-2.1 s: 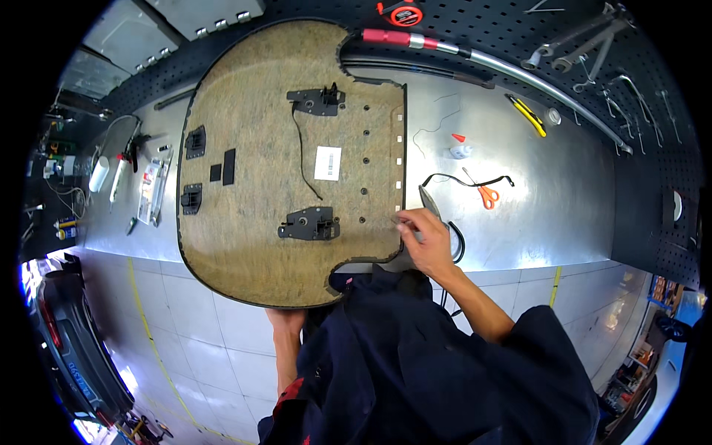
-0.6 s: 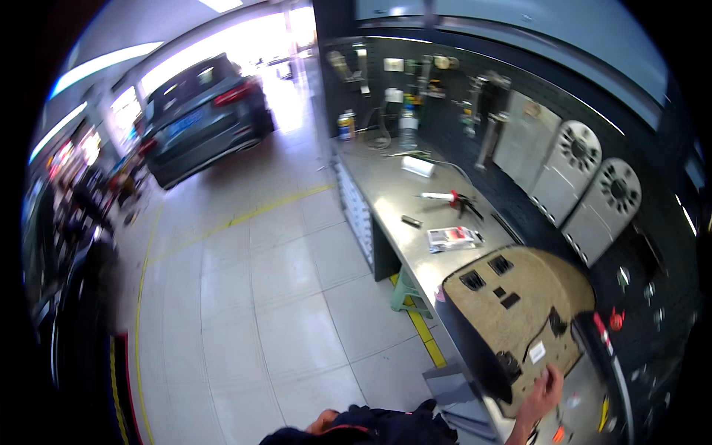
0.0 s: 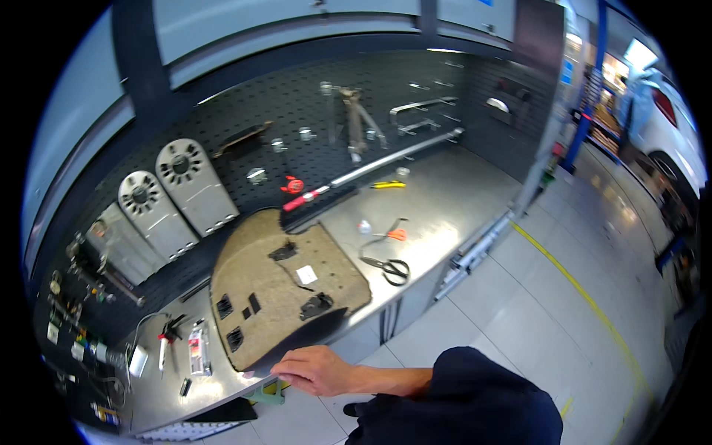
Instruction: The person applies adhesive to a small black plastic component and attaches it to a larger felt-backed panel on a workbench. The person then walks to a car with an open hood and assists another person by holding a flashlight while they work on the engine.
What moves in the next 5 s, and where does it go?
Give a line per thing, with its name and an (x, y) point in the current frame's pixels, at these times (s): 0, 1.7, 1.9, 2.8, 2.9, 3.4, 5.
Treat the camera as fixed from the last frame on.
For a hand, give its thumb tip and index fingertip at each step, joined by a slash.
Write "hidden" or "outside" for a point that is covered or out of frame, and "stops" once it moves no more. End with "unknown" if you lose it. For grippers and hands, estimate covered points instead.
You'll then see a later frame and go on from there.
white tape rolls: (497, 107) (497, 107) (504, 110) (475, 135) (476, 137) (479, 133) hidden
left hand: outside (494, 122)/(499, 111) (493, 113)/(503, 106) (472, 139)/(470, 132) (472, 139)/(472, 133) (483, 126)/(475, 119) unknown
right hand: (287, 375)/(280, 367) (566, 220)/(565, 217) (564, 213)/(563, 212) (546, 186)/(545, 184) (544, 187)/(544, 186) (538, 188)/(537, 187) (545, 200)/(545, 200)

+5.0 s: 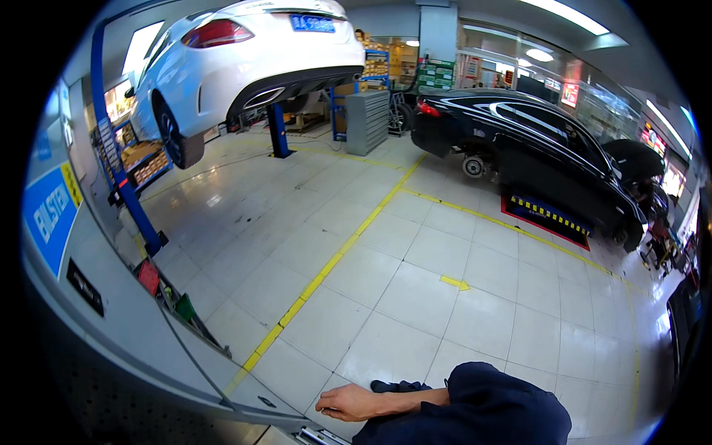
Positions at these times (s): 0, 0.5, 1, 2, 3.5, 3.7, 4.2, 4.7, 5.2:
right hand: (326, 412)/(320, 409) (408, 355)/(404, 350) (574, 351)/(576, 349) (623, 419)/(622, 420) unknown

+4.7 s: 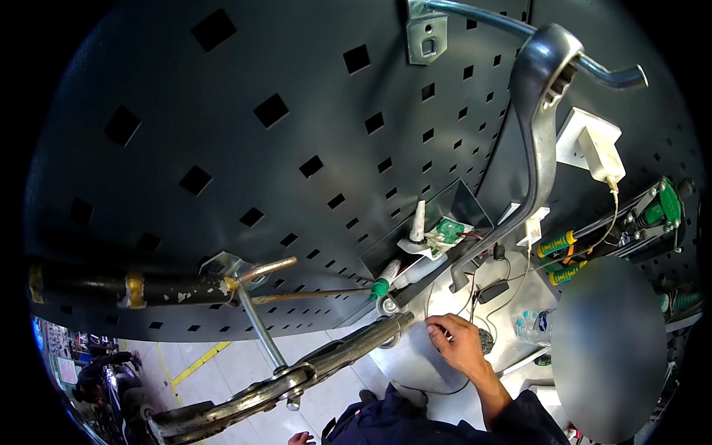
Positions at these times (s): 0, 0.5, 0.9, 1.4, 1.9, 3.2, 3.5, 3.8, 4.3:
left hand: (306, 433)/(308, 432) (309, 433)/(312, 431) outside outside outside (147, 402)/(150, 404) (111, 393)/(111, 395) (116, 398)/(117, 402) (116, 397)/(117, 400)
right hand: (431, 327)/(429, 320) (354, 393)/(353, 386) (326, 399)/(331, 397) (318, 387)/(324, 385) (124, 417)/(124, 417) (101, 357)/(101, 356) (101, 351)/(102, 351) (98, 351)/(99, 351) (102, 371)/(103, 371)

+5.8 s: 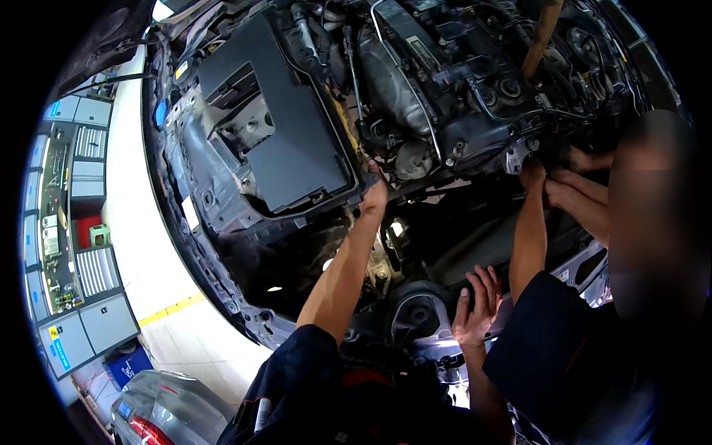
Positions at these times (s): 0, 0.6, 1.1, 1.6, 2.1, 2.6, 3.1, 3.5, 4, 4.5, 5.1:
left hand: (381, 160)/(357, 156) (408, 126)/(394, 102) (405, 139)/(396, 111) (392, 234)/(389, 228) (383, 245)/(380, 241) (386, 243)/(381, 241) (386, 251)/(383, 245) (390, 242)/(382, 228) (408, 253)/(395, 256) (391, 260)/(390, 257) (400, 255)/(393, 246)

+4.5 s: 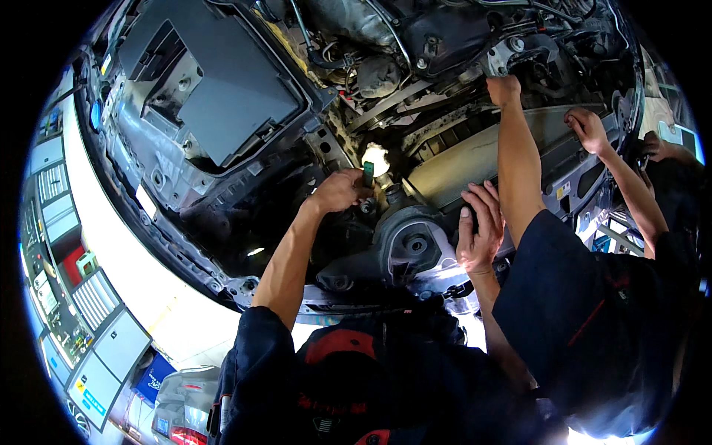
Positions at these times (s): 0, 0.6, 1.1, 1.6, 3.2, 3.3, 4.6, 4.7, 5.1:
small green flashlight: (368, 175) (377, 163) (368, 169) (366, 170) (366, 175) (362, 175) (366, 167) (366, 166) (372, 182)
left hand: (372, 191)/(369, 188) (380, 183)/(371, 175) (371, 183)/(371, 174) (372, 183)/(364, 172) (362, 189)/(365, 186) (360, 189)/(366, 186) (376, 179)/(367, 174) (376, 179)/(369, 173) (372, 192)/(379, 179)

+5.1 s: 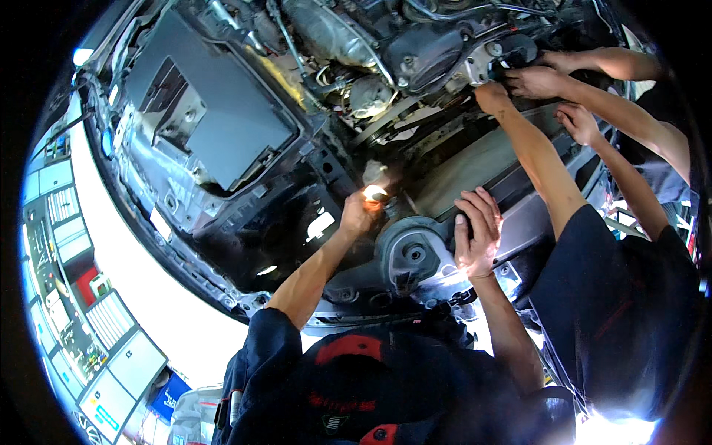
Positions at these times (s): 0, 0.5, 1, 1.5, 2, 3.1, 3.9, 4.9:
small green flashlight: (373, 197) (369, 188) (375, 181) (378, 184) (379, 198) (363, 211) hidden hidden
left hand: (374, 207)/(380, 194) (379, 201)/(376, 189) (389, 199)/(383, 195) (382, 195)/(375, 187) (385, 206)/(382, 192) (367, 219)/(364, 200) (493, 330)/(490, 322) (608, 263)/(606, 260)
right hand: (463, 217)/(460, 203) (461, 215)/(459, 200) (467, 213)/(464, 199) (468, 213)/(465, 197) (468, 214)/(465, 199) (455, 215)/(454, 202) (476, 322)/(478, 313) (535, 316)/(532, 317)

